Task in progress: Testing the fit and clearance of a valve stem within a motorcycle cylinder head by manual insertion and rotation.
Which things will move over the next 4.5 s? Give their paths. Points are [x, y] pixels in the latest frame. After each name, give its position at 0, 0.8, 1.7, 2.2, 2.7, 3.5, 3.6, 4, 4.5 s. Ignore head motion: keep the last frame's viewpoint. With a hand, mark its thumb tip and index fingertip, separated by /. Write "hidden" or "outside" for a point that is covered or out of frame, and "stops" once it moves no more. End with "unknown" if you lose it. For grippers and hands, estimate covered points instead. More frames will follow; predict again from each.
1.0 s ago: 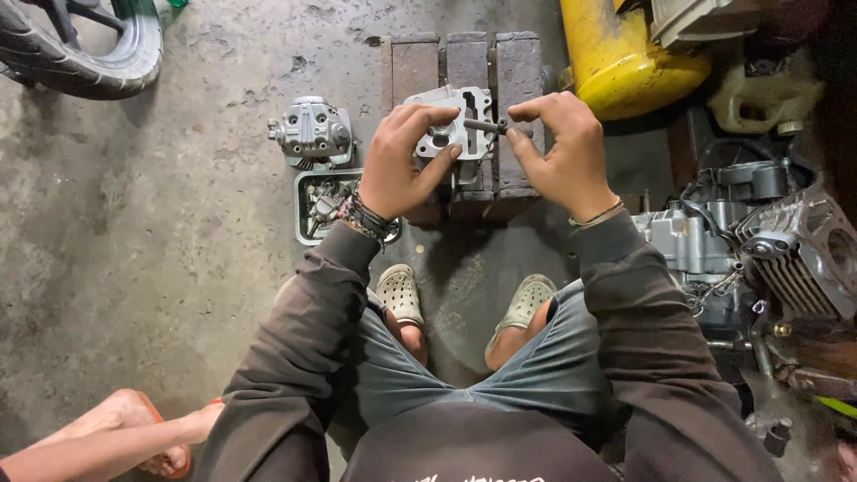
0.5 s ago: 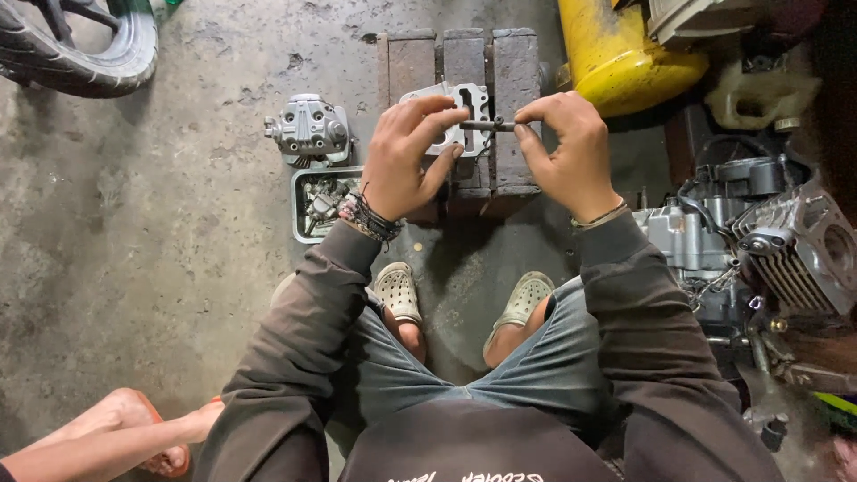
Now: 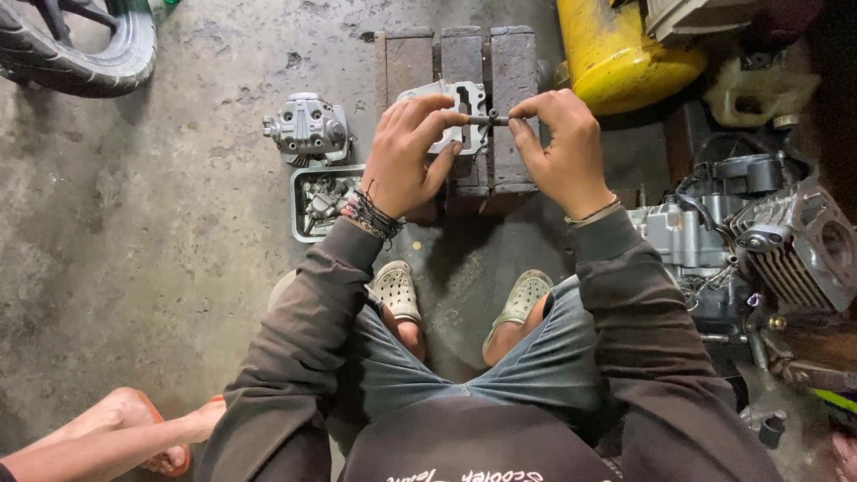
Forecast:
left hand: [458, 139]/[463, 120] [457, 126]/[457, 111] [457, 118]/[457, 114] [458, 126]/[454, 103] [438, 120]/[434, 100] [449, 134]/[441, 144] [452, 137]/[446, 144] [387, 99]/[346, 47] [404, 105]/[394, 74]
right hand: [515, 118]/[512, 118] [516, 125]/[515, 122] [517, 127]/[517, 125] [520, 126]/[517, 120] [529, 121]/[523, 115] [539, 113]/[531, 95] [540, 112]/[540, 81] [579, 94]/[571, 137] [552, 105]/[545, 130]

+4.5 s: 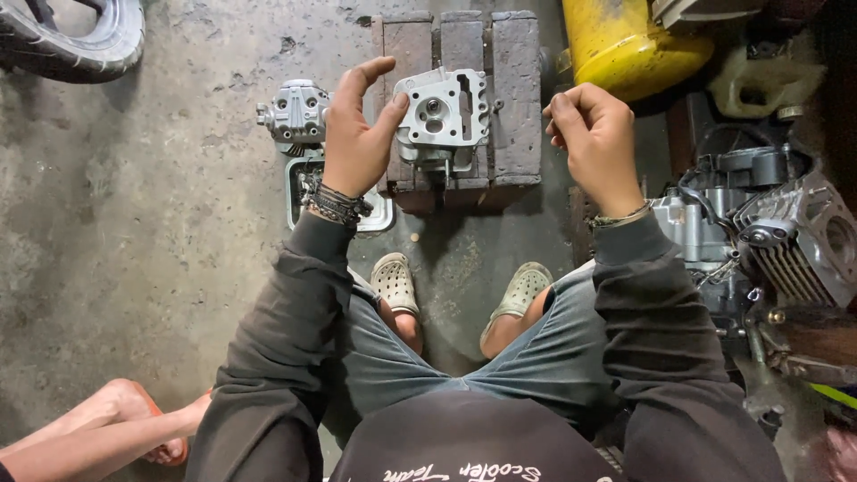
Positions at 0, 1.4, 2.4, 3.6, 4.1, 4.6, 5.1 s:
left hand: [403, 94]/[393, 61] [437, 115]/[443, 111] [442, 121]/[443, 126] [353, 66]/[290, 28] [348, 66]/[304, 32] [353, 70]/[317, 34] [359, 75]/[324, 36]
right hand: [557, 94]/[549, 121] [539, 106]/[534, 122] [534, 109]/[531, 101] [601, 68]/[577, 102] [602, 64]/[575, 98] [594, 70]/[568, 101] [587, 73]/[562, 103]

